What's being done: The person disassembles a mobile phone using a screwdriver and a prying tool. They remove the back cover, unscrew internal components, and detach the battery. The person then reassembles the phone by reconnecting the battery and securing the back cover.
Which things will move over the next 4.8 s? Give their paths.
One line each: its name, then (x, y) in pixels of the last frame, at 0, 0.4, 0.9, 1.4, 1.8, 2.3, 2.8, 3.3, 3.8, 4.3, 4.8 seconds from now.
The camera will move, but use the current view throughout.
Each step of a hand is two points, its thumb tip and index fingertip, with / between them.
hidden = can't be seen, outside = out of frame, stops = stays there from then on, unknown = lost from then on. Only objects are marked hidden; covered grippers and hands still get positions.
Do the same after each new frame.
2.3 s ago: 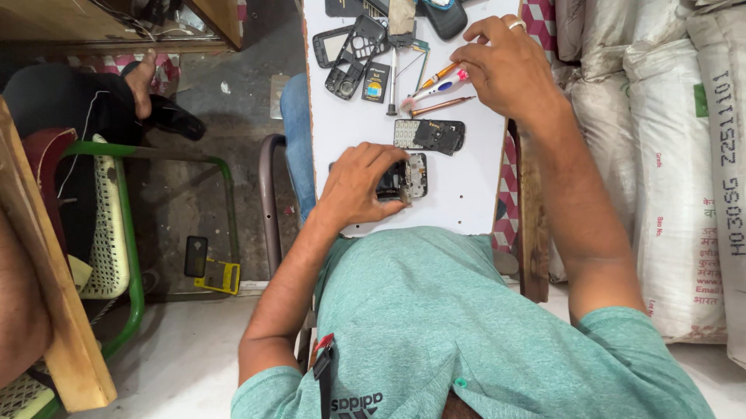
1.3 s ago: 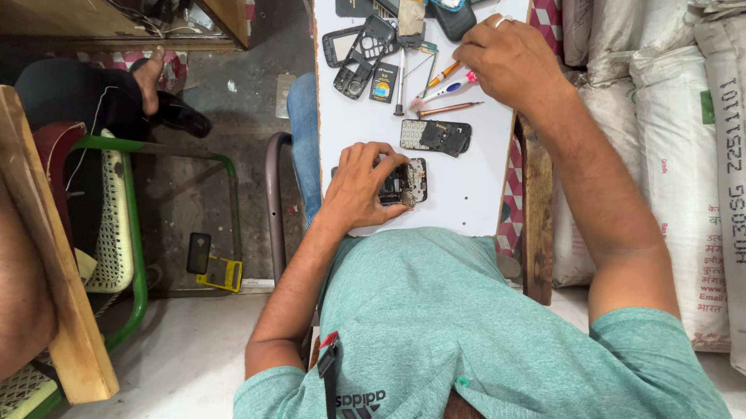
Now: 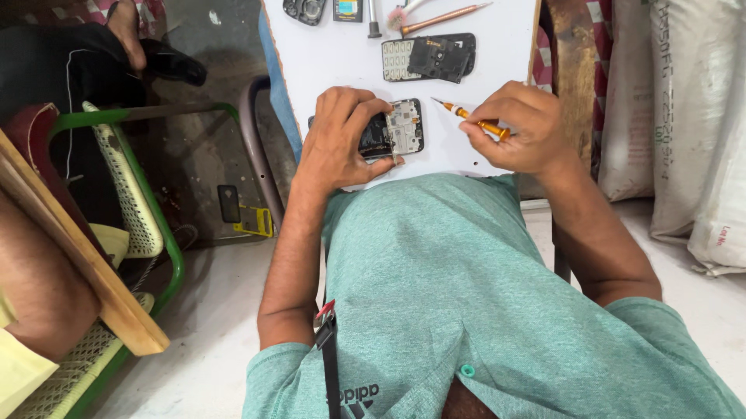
orange screwdriver: (476, 120) (471, 128) (459, 125) (440, 132) (436, 133) (436, 134) (435, 134) (438, 141) (436, 139) (438, 137) (441, 135)
opened smartphone with exposed internals: (375, 130) (375, 130) (374, 131) (376, 130) (376, 131) (377, 130) (376, 130) (392, 131) (390, 131) (390, 128) (376, 127)
left hand: (391, 160)/(386, 107) (397, 160)/(384, 108) (399, 161)/(384, 108) (401, 160)/(387, 106) (400, 162)/(388, 106) (393, 161)/(389, 107) (399, 160)/(386, 107) (390, 166)/(379, 113) (387, 170)/(375, 115) (389, 174)/(377, 110) (29, 120)/(18, 80)
right hand: (467, 123)/(480, 119) (457, 129)/(469, 120) (437, 127)/(444, 116) (418, 134)/(424, 124) (415, 135)/(425, 127) (415, 135)/(426, 129) (413, 139)/(425, 130) (418, 140)/(425, 130) (411, 139)/(420, 128) (413, 136)/(419, 124) (418, 132)/(424, 121)

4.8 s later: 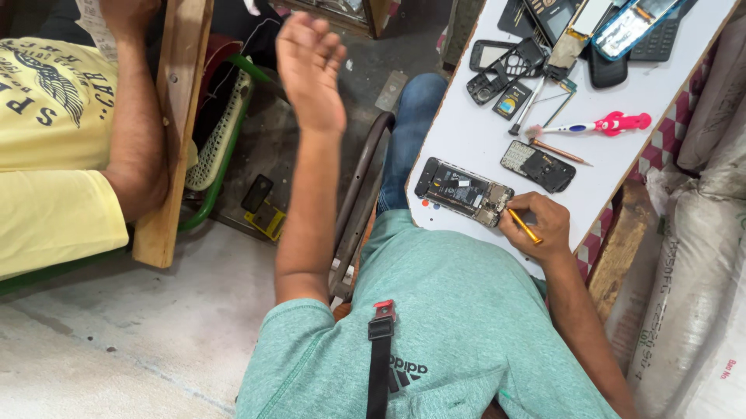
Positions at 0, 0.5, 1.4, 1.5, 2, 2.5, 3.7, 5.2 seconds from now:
white paper receipt: hidden (257, 0) (376, 44) (380, 42) (379, 54) (398, 48) (399, 76) outside
left hand: (302, 35)/(303, 12) outside (383, 53)/(381, 45) (388, 55)/(385, 47) (392, 64)/(385, 53) (400, 73)/(392, 61) (390, 88)/(390, 78) (308, 61)/(284, 40)

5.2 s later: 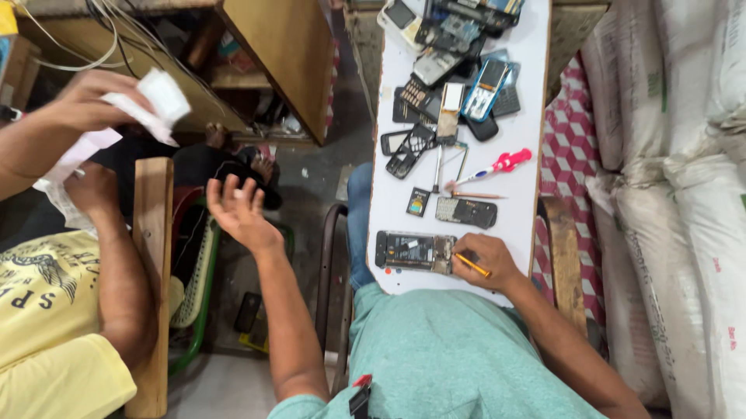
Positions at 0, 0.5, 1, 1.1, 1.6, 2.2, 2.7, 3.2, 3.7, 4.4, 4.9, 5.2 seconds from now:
orange screwdriver: (470, 263) (469, 267) (466, 246) (469, 245) (472, 240) (469, 245) (470, 242) (469, 246) (470, 245) (502, 181) (433, 159) (445, 180)
left hand: (240, 190)/(217, 181) (431, 277)/(444, 232) (433, 268)/(437, 230) (431, 267)/(437, 229) (430, 269)/(435, 230) (430, 268)/(435, 230) (430, 268)/(435, 231) (430, 267)/(435, 230) (429, 267)/(435, 230) (430, 269)/(436, 228) (430, 276)/(440, 228) (436, 244)/(428, 201)
right hand: (455, 261)/(459, 255) (452, 260)/(456, 251) (451, 255)/(454, 249) (451, 255)/(457, 248) (450, 254)/(455, 249) (448, 258)/(457, 254) (448, 256)/(456, 252) (447, 258)/(457, 255) (447, 256)/(457, 254) (492, 199)/(496, 193) (440, 170)/(455, 160) (475, 181)/(482, 168)

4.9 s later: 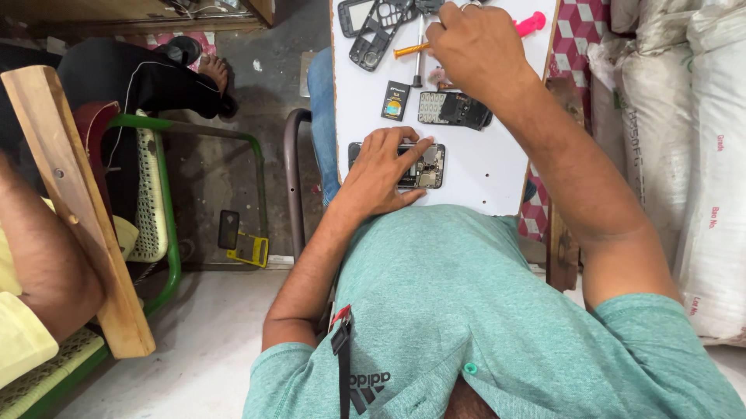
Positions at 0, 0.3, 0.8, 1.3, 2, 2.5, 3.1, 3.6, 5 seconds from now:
orange screwdriver: (417, 48) (443, 71) stops
white work board: (438, 105) (438, 105) (438, 105) (438, 105) (460, 52) (463, 44) (463, 43) (446, 43) (381, 82)
left hand: (420, 196)/(430, 139) (426, 160)/(414, 106) (426, 128)/(418, 83) (383, 117)/(340, 72) (382, 114)/(351, 72) (382, 114)/(353, 72) (383, 116)/(353, 72) (387, 120)/(351, 74) (378, 120)/(338, 73)
right hand: (430, 59)/(449, 44) (475, 73)/(485, 52) (555, 184)/(561, 190) (540, 214)/(543, 210) (565, 196)/(542, 180) (563, 196)/(529, 185) (557, 185)/(526, 170) (560, 218)/(557, 211) (608, 229)/(620, 211)

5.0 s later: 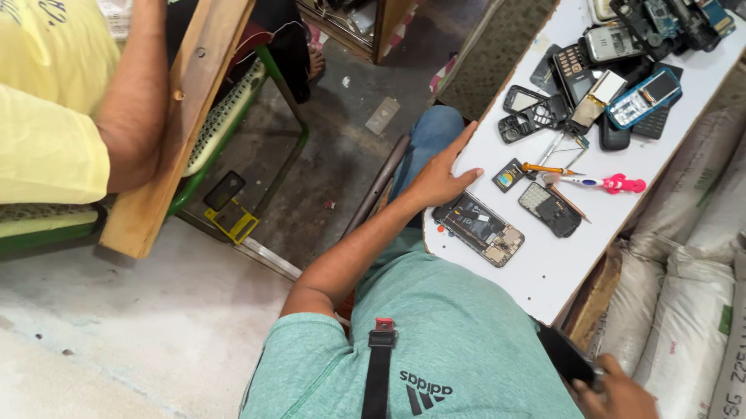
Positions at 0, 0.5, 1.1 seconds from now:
black smartphone: (569, 356) (713, 304) (694, 296)
left hand: (477, 173)/(472, 121) (480, 182)/(469, 132) (446, 160)/(461, 154)
right hand: (580, 367)/(594, 357) (702, 329)/(704, 318) (682, 292)/(708, 284)

